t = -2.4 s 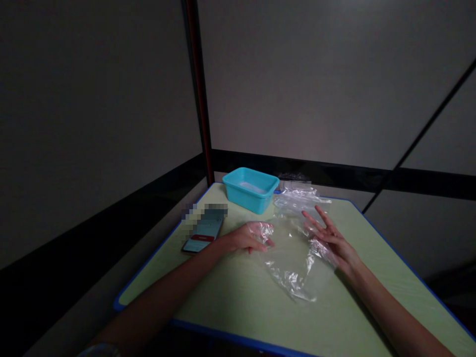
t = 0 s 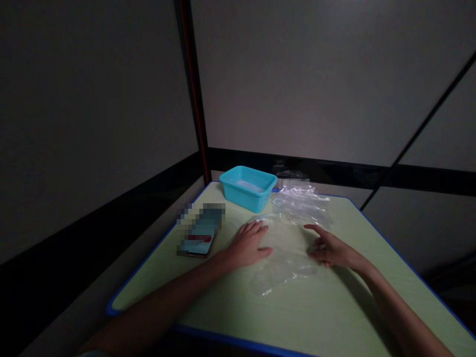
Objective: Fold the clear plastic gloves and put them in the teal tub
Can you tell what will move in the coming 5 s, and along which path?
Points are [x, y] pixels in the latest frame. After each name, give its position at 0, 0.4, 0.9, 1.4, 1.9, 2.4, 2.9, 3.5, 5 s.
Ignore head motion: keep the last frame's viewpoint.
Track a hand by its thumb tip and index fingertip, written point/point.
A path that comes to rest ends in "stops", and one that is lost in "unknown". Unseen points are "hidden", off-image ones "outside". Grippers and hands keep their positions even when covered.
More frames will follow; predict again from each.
clear plastic glove: [283, 256] [283, 270] [280, 270] [273, 270] [274, 271] [277, 271] [279, 270] [278, 267] [286, 265]
left hand: [272, 252]/[269, 228] [278, 275]/[275, 239] [276, 252]/[270, 242] [261, 235]/[257, 221] [259, 232]/[260, 231] [263, 243]/[265, 233] [275, 256]/[272, 231] [271, 245]/[260, 222] [293, 288]/[297, 264]
right hand: [312, 248]/[305, 227] [288, 248]/[280, 238] [286, 247]/[278, 232] [281, 260]/[272, 241] [280, 260]/[271, 244] [284, 246]/[279, 231] [285, 253]/[281, 232] [287, 253]/[285, 228] [306, 270]/[300, 265]

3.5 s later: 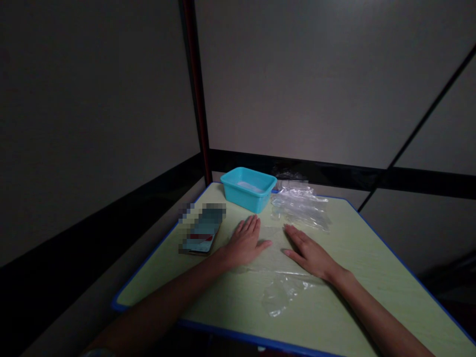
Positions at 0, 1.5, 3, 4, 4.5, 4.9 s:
clear plastic glove: [277, 266] [285, 263] [290, 252] [292, 262] [285, 282] [284, 284]
left hand: [270, 244]/[260, 222] [291, 285]/[296, 262] [276, 251]/[284, 236] [292, 281]/[291, 248] [292, 290]/[300, 261] [281, 256]/[284, 259]
right hand: [286, 252]/[284, 228] [305, 268]/[299, 263] [307, 253]/[299, 240] [325, 304]/[315, 265] outside/[290, 330] [310, 356]/[286, 340]

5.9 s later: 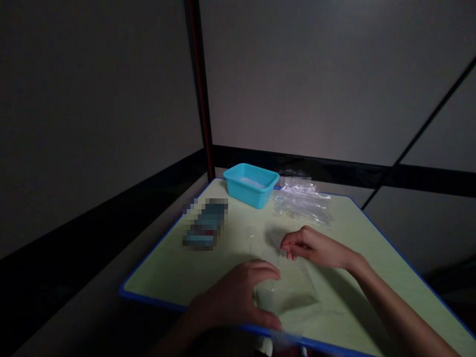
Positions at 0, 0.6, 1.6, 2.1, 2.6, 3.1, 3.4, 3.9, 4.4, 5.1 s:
clear plastic glove: [284, 283] [291, 285] [282, 263] [275, 253] [279, 249] [279, 250] [279, 248] [278, 249] [278, 250] [276, 253]
left hand: [282, 334]/[281, 280] [269, 340]/[290, 301] [267, 265]/[272, 275] [261, 239]/[261, 245] [261, 261]/[255, 236] [263, 261]/[256, 234] [263, 261]/[258, 236] [262, 260]/[252, 231] [257, 261]/[244, 227] [270, 275]/[274, 249]
right hand: [286, 250]/[288, 262] outside/[312, 296] [311, 279]/[302, 282] [299, 255]/[296, 244] [302, 254]/[301, 244] [302, 253]/[301, 243] [301, 252]/[301, 242] [301, 253]/[301, 243] [302, 252]/[301, 241] [286, 278]/[278, 247]

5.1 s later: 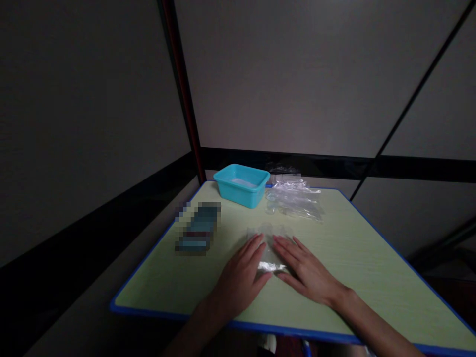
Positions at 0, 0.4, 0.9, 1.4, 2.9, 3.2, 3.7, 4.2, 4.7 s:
clear plastic glove: [269, 251] [267, 250] [269, 250] [279, 251] [268, 271] [269, 271] [268, 271] [268, 269] [266, 249]
left hand: [265, 273]/[267, 247] [269, 293]/[266, 253] [262, 288]/[265, 259] [251, 245]/[251, 253] [238, 263]/[245, 243] [240, 264]/[248, 249] [241, 265]/[248, 251] [240, 265]/[247, 252] [242, 262]/[244, 245]
right hand: [280, 274]/[272, 244] [278, 285]/[269, 247] [298, 267]/[290, 266] [307, 244]/[304, 251] [311, 287]/[302, 288] [312, 288]/[303, 287] [312, 284]/[302, 283] [297, 270]/[286, 268] [290, 243]/[288, 245]

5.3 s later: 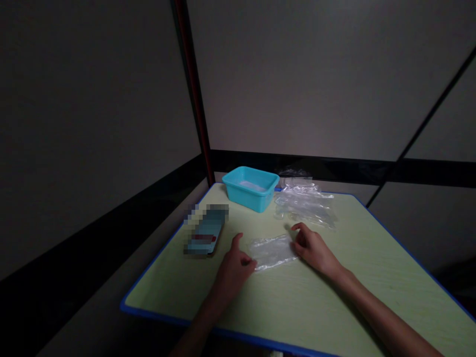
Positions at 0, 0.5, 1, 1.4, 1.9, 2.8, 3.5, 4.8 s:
clear plastic glove: [272, 252] [270, 253] [277, 251] [274, 252] [270, 253] [274, 265] [274, 261] [269, 248]
left hand: [254, 262]/[243, 235] [257, 257]/[249, 232] [298, 266]/[279, 238] [288, 269]/[271, 239] [271, 273]/[261, 241] [260, 281]/[270, 266] [266, 280]/[273, 273] [256, 254]/[251, 231]
right hand: [295, 243]/[290, 233] [280, 262]/[276, 237] [283, 261]/[275, 239] [282, 260]/[275, 238] [283, 258]/[277, 235] [302, 283]/[299, 284] [294, 270]/[288, 271] [279, 235]/[279, 231]

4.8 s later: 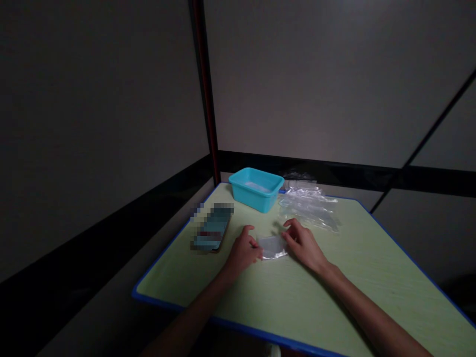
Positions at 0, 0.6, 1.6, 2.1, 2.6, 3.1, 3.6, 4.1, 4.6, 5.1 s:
clear plastic glove: [272, 247] [268, 250] [270, 255] [271, 249] [269, 249] [270, 248] [275, 246] [294, 197] [273, 216] [275, 223]
teal plastic tub: [257, 189] [257, 189] [257, 189] [257, 189] [257, 189] [257, 189] [261, 191] [280, 203] stops
left hand: [259, 252]/[256, 230] [258, 251]/[255, 228] [269, 271]/[271, 248] [261, 252]/[269, 245] [253, 196]/[251, 199] [257, 189]/[253, 195] [253, 194]/[246, 197] [256, 208]/[255, 208] [258, 209]/[260, 208] [261, 208]/[258, 210]
right hand: [283, 234]/[283, 231] [267, 271]/[261, 238] unknown

